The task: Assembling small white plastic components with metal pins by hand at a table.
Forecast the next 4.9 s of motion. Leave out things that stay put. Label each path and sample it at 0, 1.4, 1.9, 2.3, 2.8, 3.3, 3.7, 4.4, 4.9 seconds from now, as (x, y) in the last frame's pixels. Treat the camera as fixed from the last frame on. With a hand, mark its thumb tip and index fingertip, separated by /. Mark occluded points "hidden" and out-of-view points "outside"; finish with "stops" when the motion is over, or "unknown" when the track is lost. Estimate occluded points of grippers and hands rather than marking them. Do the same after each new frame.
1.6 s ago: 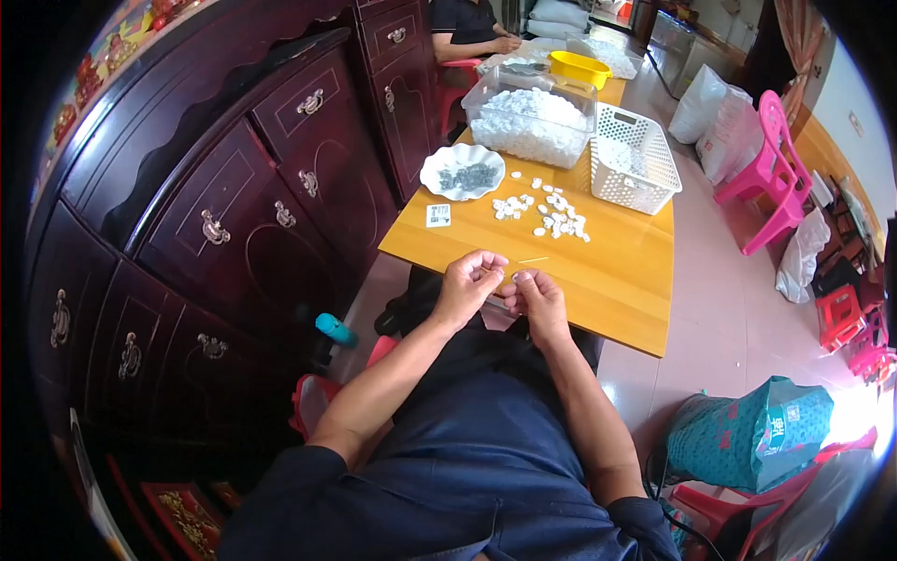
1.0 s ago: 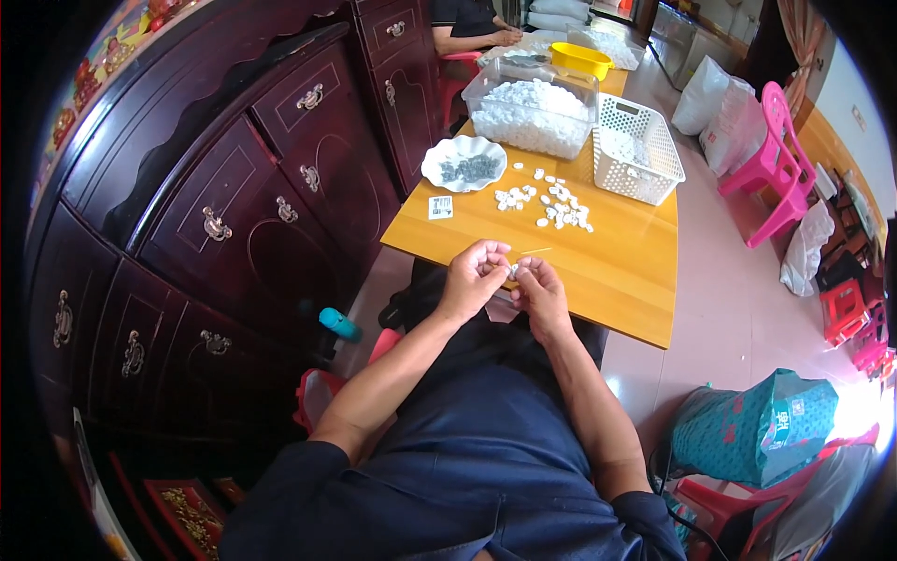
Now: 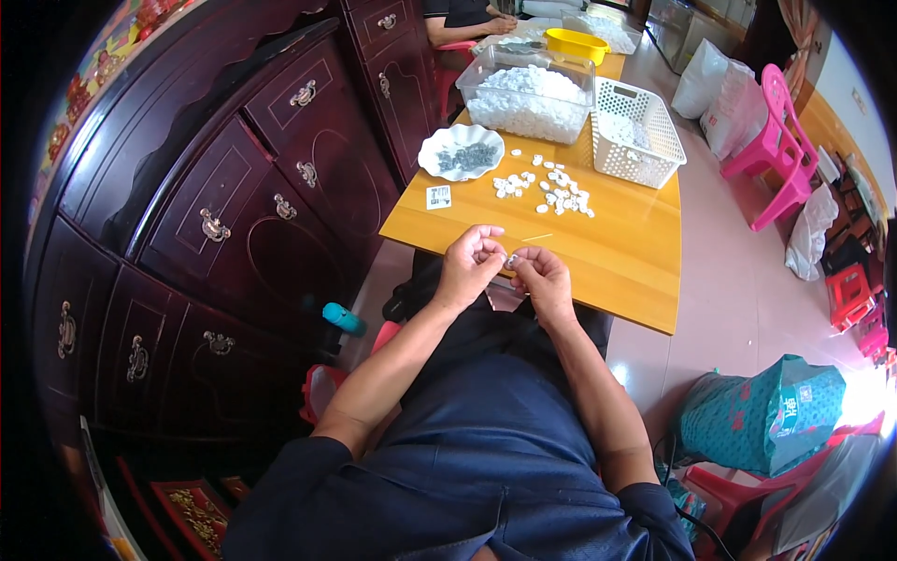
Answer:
small white plastic piece with metal pin: (510, 259) (545, 244) (556, 242) (559, 238) (525, 249) (517, 255) (517, 257) (511, 260) (510, 261)
small white plastic piece: hidden hidden hidden (503, 197) (491, 244) (499, 248) (504, 251) (507, 257) (508, 261)
left hand: (503, 256)/(501, 233) (506, 226)/(510, 208) (539, 207)/(534, 201) (514, 216)/(513, 212) (491, 245)/(495, 242) (498, 254)/(501, 240) (502, 259)/(508, 243) (504, 261)/(509, 248) (516, 277)/(515, 242)
right hand: (517, 259)/(516, 256) (549, 245)/(548, 241) (562, 240)/(561, 237) (563, 239)/(562, 236) (531, 250)/(530, 245) (522, 254)/(520, 250) (521, 256)/(518, 252) (516, 259)/(513, 258) (517, 256)/(510, 263)

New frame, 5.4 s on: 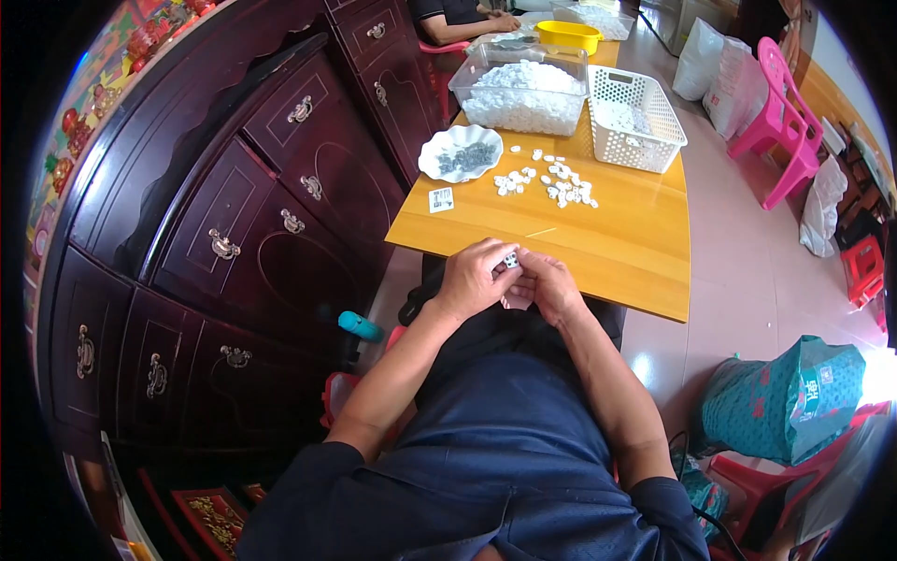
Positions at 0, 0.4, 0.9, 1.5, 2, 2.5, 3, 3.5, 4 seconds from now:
small white plastic piece with metal pin: (512, 261) (511, 262) (512, 261) (552, 239) (580, 233) (591, 231) (603, 203) (612, 205) (619, 213)
left hand: (515, 269)/(515, 247) (515, 267)/(516, 247) (516, 265)/(516, 250) (487, 249)/(486, 257) (485, 241)/(498, 254) (492, 251)/(495, 251) (490, 261)/(495, 265) (461, 236)/(463, 246) (451, 185)/(446, 179)
right hand: (523, 249)/(513, 262) (519, 250)/(512, 264) (523, 251)/(517, 269) (561, 232)/(552, 239) (590, 228)/(582, 237) (600, 227)/(591, 238) (615, 206)/(607, 217) (623, 205)/(618, 217) (629, 213)/(630, 225)

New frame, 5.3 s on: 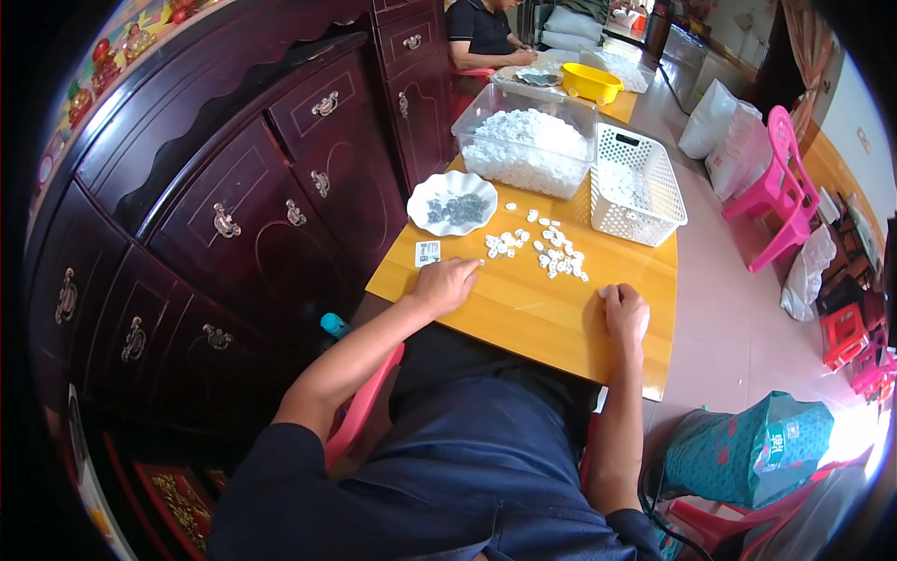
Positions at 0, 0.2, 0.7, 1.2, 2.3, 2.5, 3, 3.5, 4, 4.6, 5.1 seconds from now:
small white plastic piece with metal pin: hidden hidden hidden hidden hidden hidden hidden hidden hidden (495, 247) (508, 285)
left hand: (473, 277)/(476, 260) (480, 275)/(482, 258) (483, 272)/(478, 270) (482, 273)/(478, 273) (503, 292)/(503, 291) (518, 308)/(516, 307) (499, 282)/(499, 272) (502, 261)/(502, 256) (504, 259)/(502, 259) (494, 253)/(491, 251) (514, 289)/(512, 291)
right hand: (611, 288)/(610, 297) (610, 289)/(610, 297) (611, 284)/(613, 290) (741, 554)/outside (547, 292)/(537, 301) (534, 299)/(524, 310) (536, 306)/(533, 302) (529, 308)/(525, 305) (528, 310)/(523, 308) (534, 304)/(529, 305) (532, 307)/(527, 312)

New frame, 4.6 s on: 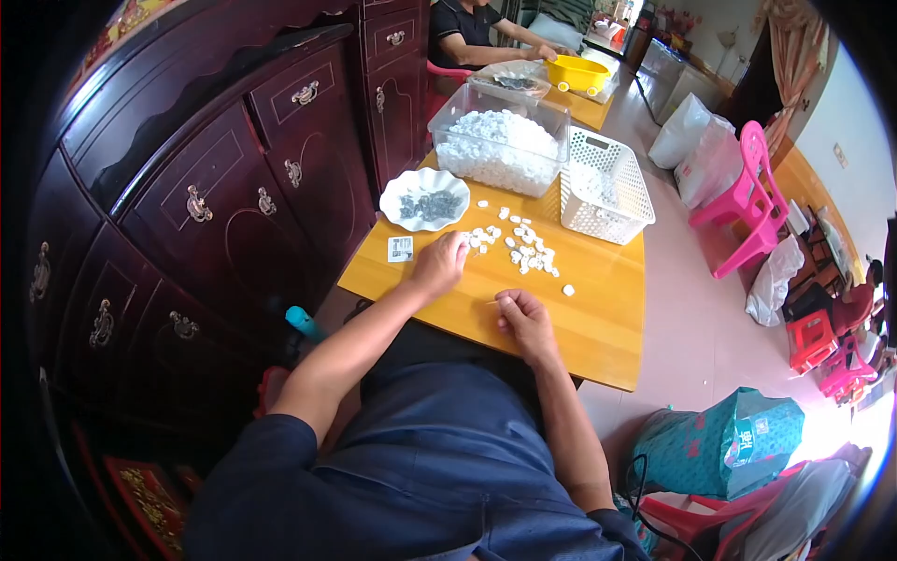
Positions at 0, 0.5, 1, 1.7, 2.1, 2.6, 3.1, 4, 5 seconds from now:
small white plastic piece with metal pin: (465, 241) (478, 279) hidden hidden (499, 298) (501, 299) (500, 298) (496, 298) (505, 293)
left hand: (465, 247)/(462, 246) (483, 283)/(481, 285) (485, 281)/(487, 285) (497, 299)/(501, 300) (494, 291)/(494, 293) (494, 288)/(491, 291) (494, 288)/(492, 292) (492, 292)/(490, 294) (459, 255)/(461, 255)

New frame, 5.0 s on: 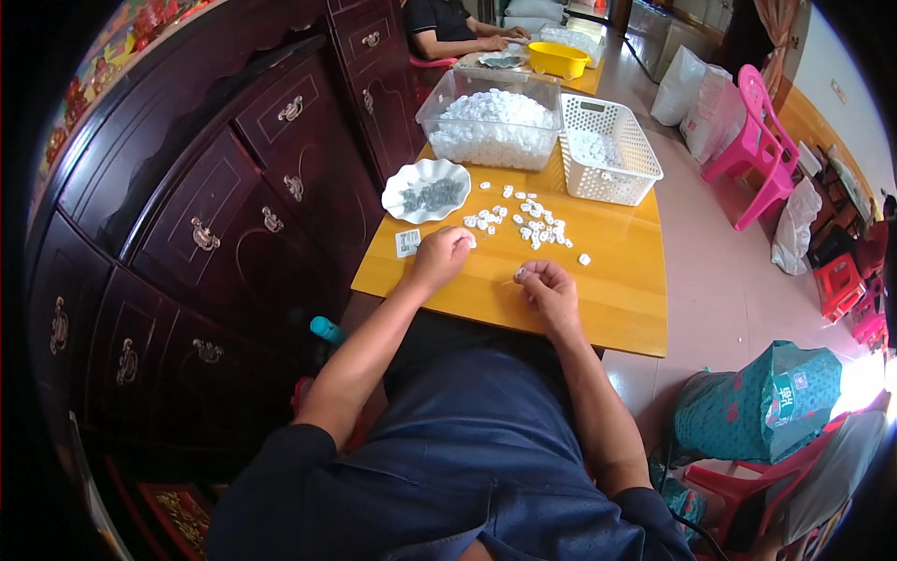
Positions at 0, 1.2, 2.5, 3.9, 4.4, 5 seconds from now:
small white plastic piece with metal pin: (521, 273) (510, 280) (508, 287) (506, 281) (525, 273) (588, 264)
small white plastic piece: (471, 243) (499, 273) (505, 281) (505, 279) hidden hidden
left hand: (468, 242)/(471, 241) (495, 268)/(501, 265) (509, 282)/(512, 263) (507, 288)/(511, 272) (518, 288)/(521, 257) (528, 264)/(534, 249)
right hand: (523, 274)/(523, 270) (513, 280)/(513, 275) (512, 280)/(508, 284) (516, 276)/(509, 286) (536, 269)/(529, 277) (595, 264)/(597, 267)

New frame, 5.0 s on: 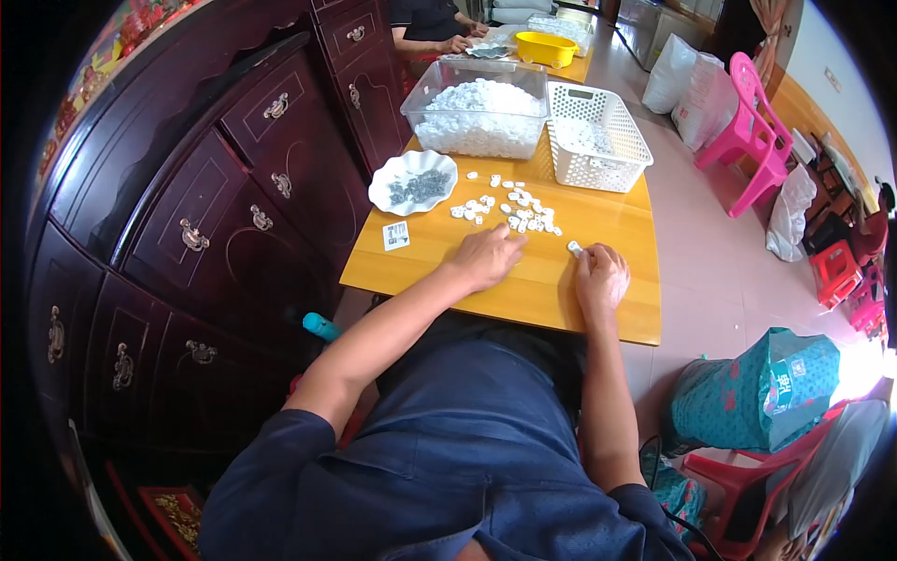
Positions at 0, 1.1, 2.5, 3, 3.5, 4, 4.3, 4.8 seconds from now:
small white plastic piece: hidden hidden hidden hidden (479, 219) (479, 219) (482, 219) (507, 265)
left hand: (518, 255)/(523, 239) (527, 319)/(527, 315) (477, 223)/(471, 225) (497, 244)/(490, 244) (514, 258)/(508, 257) (495, 241)/(490, 242) (484, 227)/(484, 222) (505, 272)/(510, 264)
right hand: (586, 253)/(588, 256) (548, 259)/(548, 253) (531, 261)/(529, 259) (524, 262)/(519, 262) (524, 264)/(518, 268) (531, 258)/(526, 264) (527, 260)/(524, 267) (517, 270)/(515, 278)

